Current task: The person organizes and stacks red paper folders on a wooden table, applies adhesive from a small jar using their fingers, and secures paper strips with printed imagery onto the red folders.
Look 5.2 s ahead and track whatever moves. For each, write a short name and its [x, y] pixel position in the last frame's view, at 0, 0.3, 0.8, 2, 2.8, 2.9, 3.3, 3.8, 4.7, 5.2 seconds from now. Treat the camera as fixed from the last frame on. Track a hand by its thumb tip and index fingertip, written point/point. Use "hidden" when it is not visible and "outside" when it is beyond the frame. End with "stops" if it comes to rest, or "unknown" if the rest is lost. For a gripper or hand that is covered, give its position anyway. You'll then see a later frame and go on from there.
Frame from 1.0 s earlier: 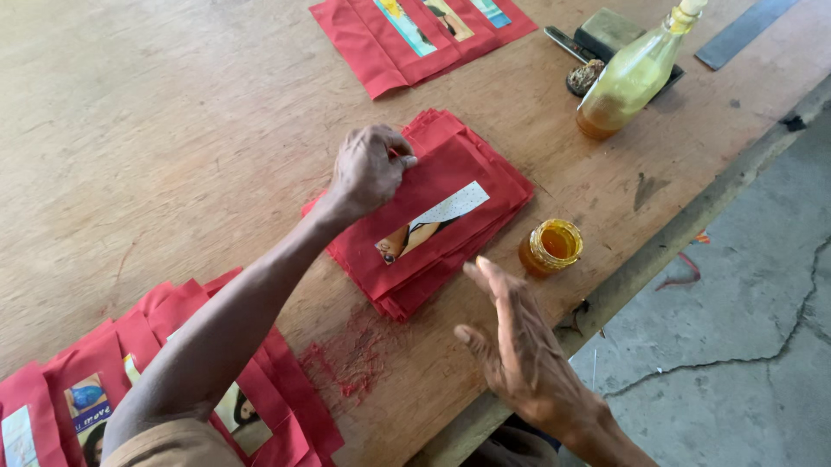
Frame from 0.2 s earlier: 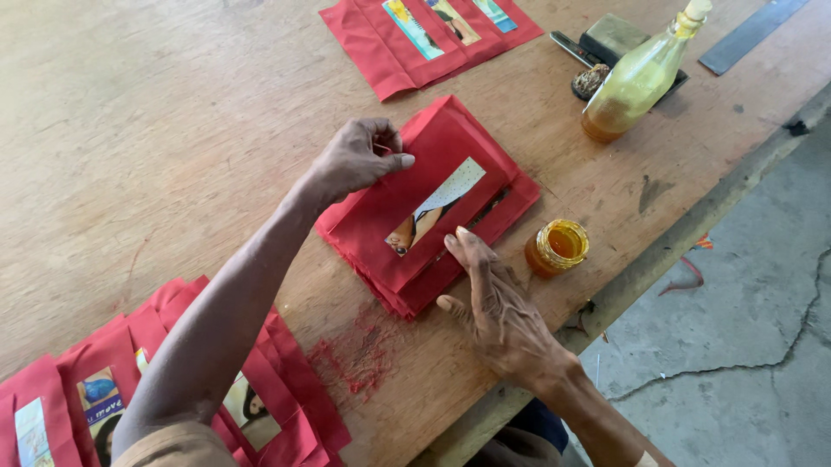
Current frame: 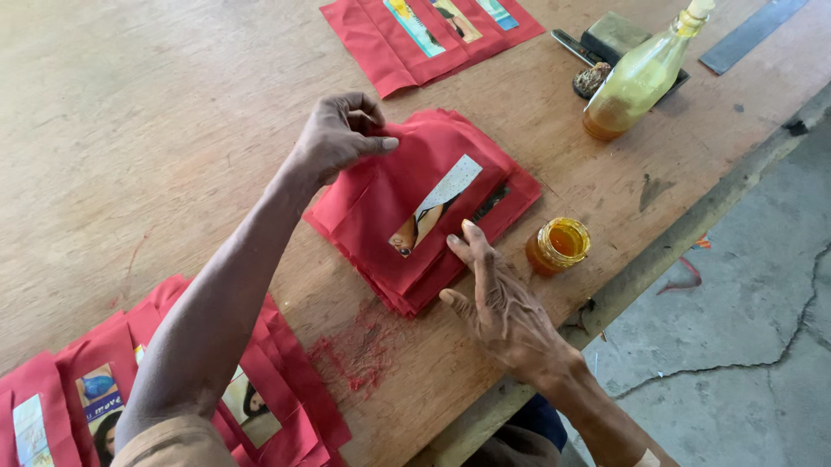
red folder with a white and orange picture strip: [409, 195] [388, 168] hidden [464, 317] [466, 314] [466, 315] [455, 316] [461, 315] stops
left hand: [395, 143]/[383, 125] [364, 110]/[354, 93] unknown
right hand: [442, 293]/[470, 222] [446, 288]/[470, 221] [473, 279]/[506, 218] [574, 258]/[561, 205] [529, 387]/[537, 284] [528, 381]/[540, 283] [504, 412]/[501, 300] outside/[447, 364] [503, 365]/[486, 313] [450, 417]/[427, 367]

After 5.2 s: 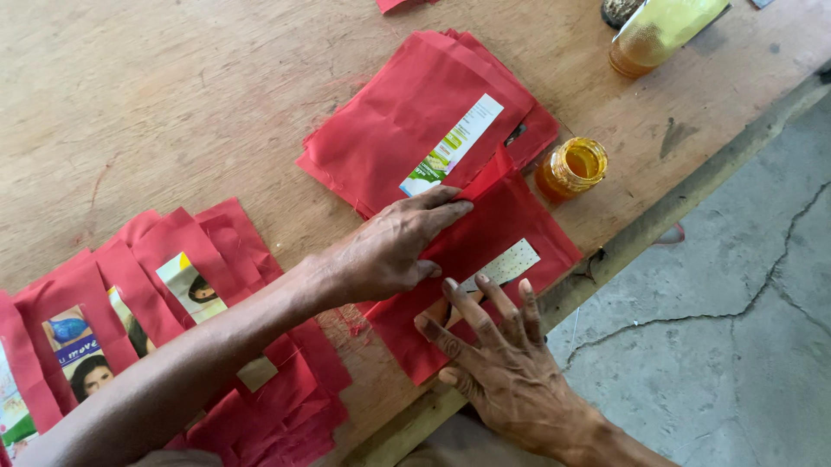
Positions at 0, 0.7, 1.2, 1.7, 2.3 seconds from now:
red folder with a white and orange picture strip: [464, 270] [461, 267] [439, 89] outside outside
left hand: [436, 275]/[471, 203] [437, 272]/[477, 202] [397, 105]/outside outside outside
right hand: [446, 370]/[425, 319] [533, 301]/[528, 243] [485, 338]/[479, 308] [464, 324]/[459, 288] [477, 308]/[468, 269]

